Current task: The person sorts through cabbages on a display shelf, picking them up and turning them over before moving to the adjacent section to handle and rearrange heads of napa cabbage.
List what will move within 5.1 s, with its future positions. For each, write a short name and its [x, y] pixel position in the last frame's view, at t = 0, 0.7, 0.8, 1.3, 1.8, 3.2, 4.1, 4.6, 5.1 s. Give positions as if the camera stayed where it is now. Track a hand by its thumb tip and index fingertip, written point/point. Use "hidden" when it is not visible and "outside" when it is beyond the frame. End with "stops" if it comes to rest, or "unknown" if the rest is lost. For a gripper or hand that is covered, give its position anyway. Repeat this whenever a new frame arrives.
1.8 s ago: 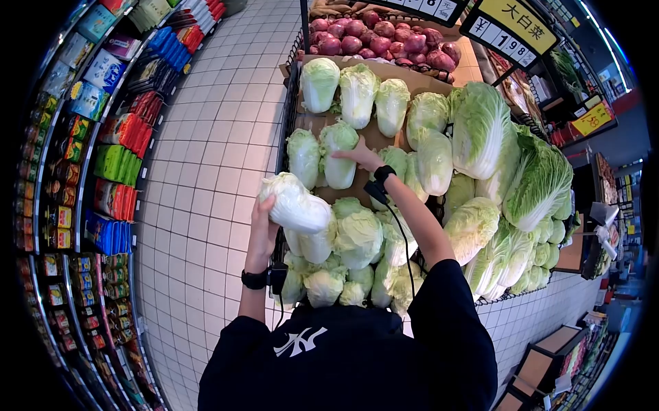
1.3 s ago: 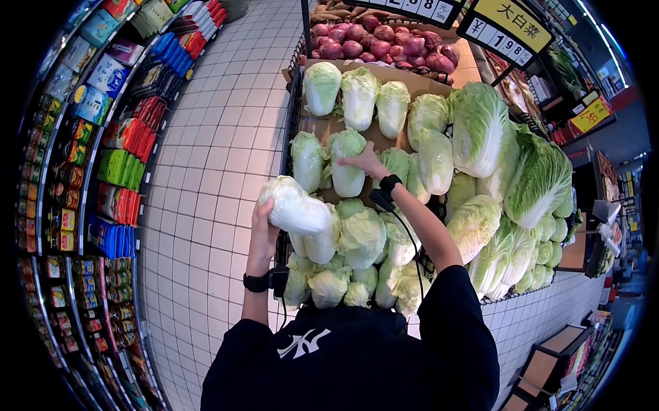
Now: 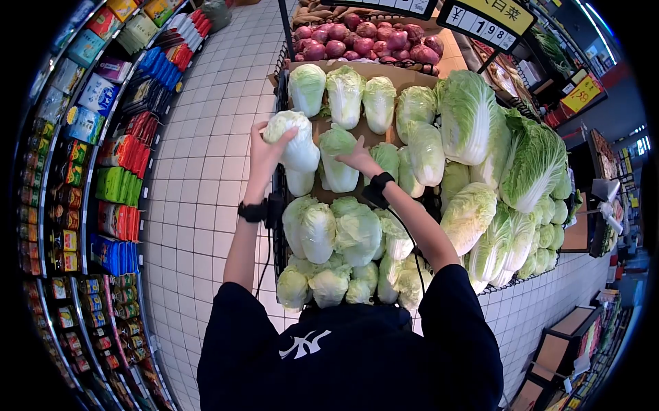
small pale wrapped cabbage: [293, 142] [308, 120] stops
small light green wrapped cabbage: [426, 154] [426, 154] [426, 154] [426, 148] [426, 145] [373, 117] stops
large green and white napa cabbage: [467, 117] [467, 117] [467, 117] [467, 117] [467, 117] [444, 108] [425, 114] [419, 117] [425, 120]
left hand: [294, 128]/[274, 120] [320, 103]/[298, 87] [323, 104]/[303, 90] [332, 107]/[307, 94] [410, 143]/[399, 146] [388, 115]/[365, 111] [426, 117]/[411, 112] [431, 119]/[408, 117] [434, 123]/[419, 112]
right hand: [335, 156]/[367, 133] [414, 154]/[438, 136] [415, 158]/[440, 141] [414, 172]/[448, 159] [414, 165]/[440, 160] [441, 132]/[477, 114] [420, 148]/[442, 124] [422, 149]/[455, 134] [421, 150]/[456, 145]

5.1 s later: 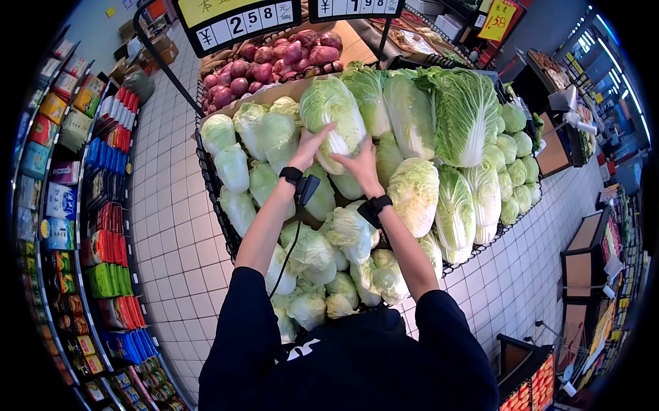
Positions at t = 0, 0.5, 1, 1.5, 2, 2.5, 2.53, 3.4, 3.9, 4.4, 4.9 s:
yellowish napa cabbage: [413, 195] [413, 195] [413, 195] [413, 195] [415, 200] [411, 195] [411, 196] [422, 198] [430, 196] [428, 191] [428, 191]
left hand: [335, 123]/[322, 118] [317, 127]/[308, 128] [320, 135]/[302, 132] [360, 153]/[330, 144] [434, 193]/[385, 173] [423, 188]/[385, 171] [423, 188]/[385, 171] [434, 191]/[395, 176] [434, 195]/[406, 192] [482, 189]/[461, 180] [474, 147]/[439, 144]
right hand: [333, 155]/[370, 132] [367, 164]/[373, 148] [442, 203]/[441, 193] [472, 220]/[473, 209] [443, 253]/[440, 242] [466, 233]/[462, 225] [471, 230]/[467, 223] [493, 219]/[503, 196] [507, 222]/[505, 197] [509, 190]/[506, 172] [492, 148]/[483, 121]

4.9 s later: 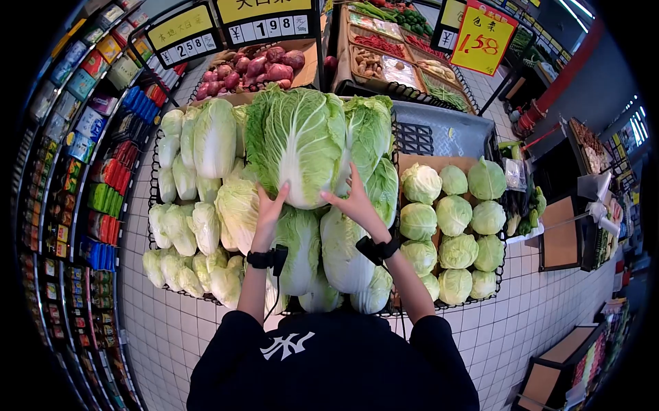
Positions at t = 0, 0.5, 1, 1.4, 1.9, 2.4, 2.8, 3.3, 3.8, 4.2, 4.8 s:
huge leafy dark green napa cabbage: [300, 145] [303, 145] [307, 145] [362, 142] [394, 153] [349, 149] [293, 204] [314, 231] stops
leafy green napa cabbage: [367, 136] [367, 136] [367, 136] [367, 136] [367, 136] [367, 136] [367, 136] [367, 136] [367, 136] [367, 136] [351, 140]
left hand: [288, 184]/[265, 172] [294, 179]/[272, 163] [301, 181]/[278, 162] [340, 200]/[298, 168] [382, 224]/[335, 173] [329, 216]/[275, 183] [289, 263]/[241, 235] [310, 290]/[277, 257] [287, 266]/[273, 248] [267, 177]/[263, 172] [337, 136]/[321, 109]
right hand: [323, 194]/[352, 160] [308, 188]/[342, 156] [310, 185]/[328, 162] [365, 208]/[369, 197] unknown

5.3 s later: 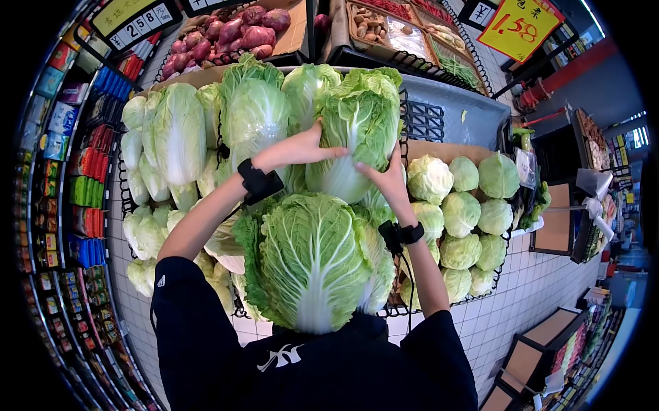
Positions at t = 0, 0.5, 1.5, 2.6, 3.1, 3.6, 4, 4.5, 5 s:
leafy green napa cabbage: [355, 136] [357, 137] [344, 139] [305, 147] [305, 147] [305, 147] [305, 147] [339, 140] [351, 143]
large plastic-wrapped napa cabbage: [255, 123] [255, 123] [255, 123] [255, 138] [261, 83] [267, 80] stops
left hand: [347, 152]/[328, 110] [347, 135]/[332, 113] [298, 115]/[289, 105] [250, 146]/[251, 133] [254, 88]/[253, 72] [273, 68]/[263, 62] [273, 70]/[264, 65] [315, 163]/[304, 139] [330, 171]/[321, 133]
right hand: [357, 163]/[395, 136] [354, 148]/[386, 116] [353, 142]/[390, 112] [248, 125]/[269, 131] [254, 61]/[271, 64] [289, 74]/[283, 63] [360, 97]/[384, 74] [351, 173]/[386, 137] [348, 170]/[377, 136]

